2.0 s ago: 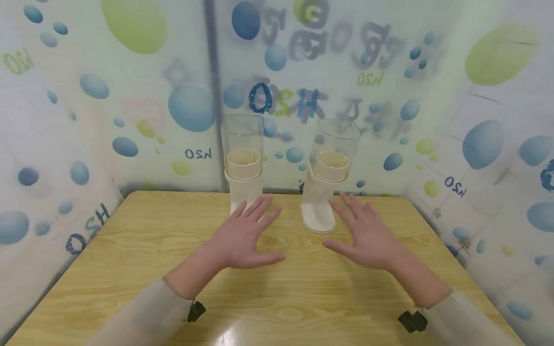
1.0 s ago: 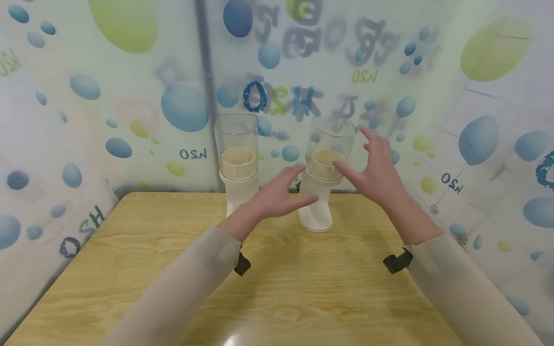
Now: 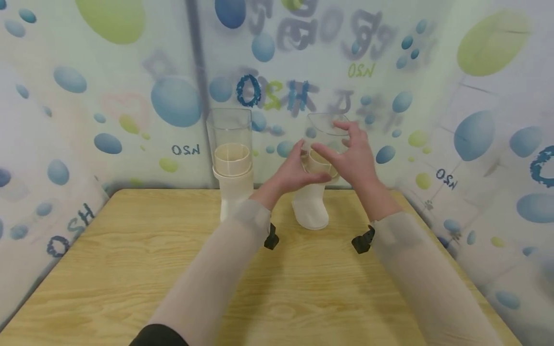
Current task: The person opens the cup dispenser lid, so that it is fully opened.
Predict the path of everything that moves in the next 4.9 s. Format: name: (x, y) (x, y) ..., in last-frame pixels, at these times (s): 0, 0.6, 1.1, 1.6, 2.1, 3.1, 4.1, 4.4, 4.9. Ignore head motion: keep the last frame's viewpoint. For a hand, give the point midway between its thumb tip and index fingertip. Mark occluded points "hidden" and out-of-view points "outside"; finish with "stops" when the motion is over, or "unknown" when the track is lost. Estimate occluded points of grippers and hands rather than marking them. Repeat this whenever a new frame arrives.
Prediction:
clear plastic dispenser lid: (325, 143) (327, 149) (328, 151) (327, 150) (326, 152) (327, 152) (326, 152) (328, 152) (358, 138)
left hand: (311, 156) (315, 164) (316, 168) (316, 168) (317, 169) (314, 171) (315, 170) (314, 169) (311, 167)
right hand: (319, 134) (327, 137) (330, 139) (323, 131) (320, 131) (320, 131) (323, 131) (328, 131) (366, 114)

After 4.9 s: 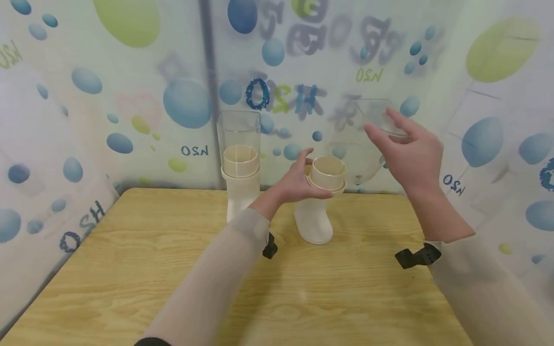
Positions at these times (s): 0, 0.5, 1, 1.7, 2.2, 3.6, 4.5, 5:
clear plastic dispenser lid: (365, 141) (404, 156) (403, 193) (388, 199) stops
left hand: (318, 169) (315, 172) (316, 171) (316, 168) (316, 165) (304, 172) (256, 213) (217, 193)
right hand: (374, 118) (408, 133) (395, 171) (383, 185) (382, 181) (396, 179) (327, 210) (286, 187)

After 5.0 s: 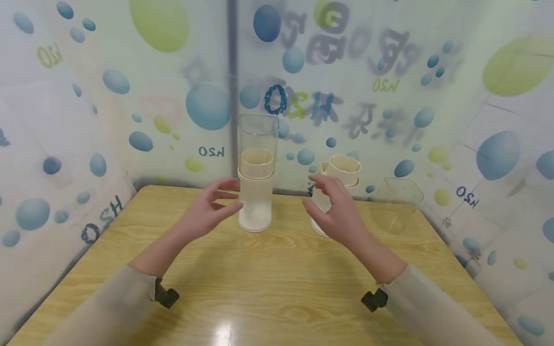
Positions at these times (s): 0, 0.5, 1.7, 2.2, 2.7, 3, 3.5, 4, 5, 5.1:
clear plastic dispenser lid: (258, 145) (258, 145) (258, 149) (260, 153) (264, 154) (265, 154) (267, 153) (267, 154) (275, 153) (270, 153)
cream cup dispenser base: (256, 190) (256, 190) (258, 196) (260, 199) (262, 201) (264, 202) stops
left hand: (234, 192) (235, 165) (250, 163) (255, 169) (258, 173) stops
right hand: (302, 189) (274, 142) (258, 145) (265, 148) (264, 144) (265, 141) (260, 139) (261, 140) (269, 138) (264, 141)

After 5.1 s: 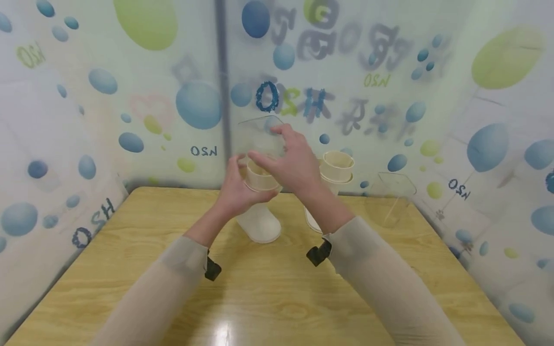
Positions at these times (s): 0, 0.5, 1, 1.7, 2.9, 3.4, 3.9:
clear plastic dispenser lid: (262, 151) (270, 147) (304, 131) (327, 149) (394, 223) (412, 238) (414, 236)
right hand: (256, 139) (269, 131) (305, 117) (328, 135) (389, 207) (410, 214) (413, 213)

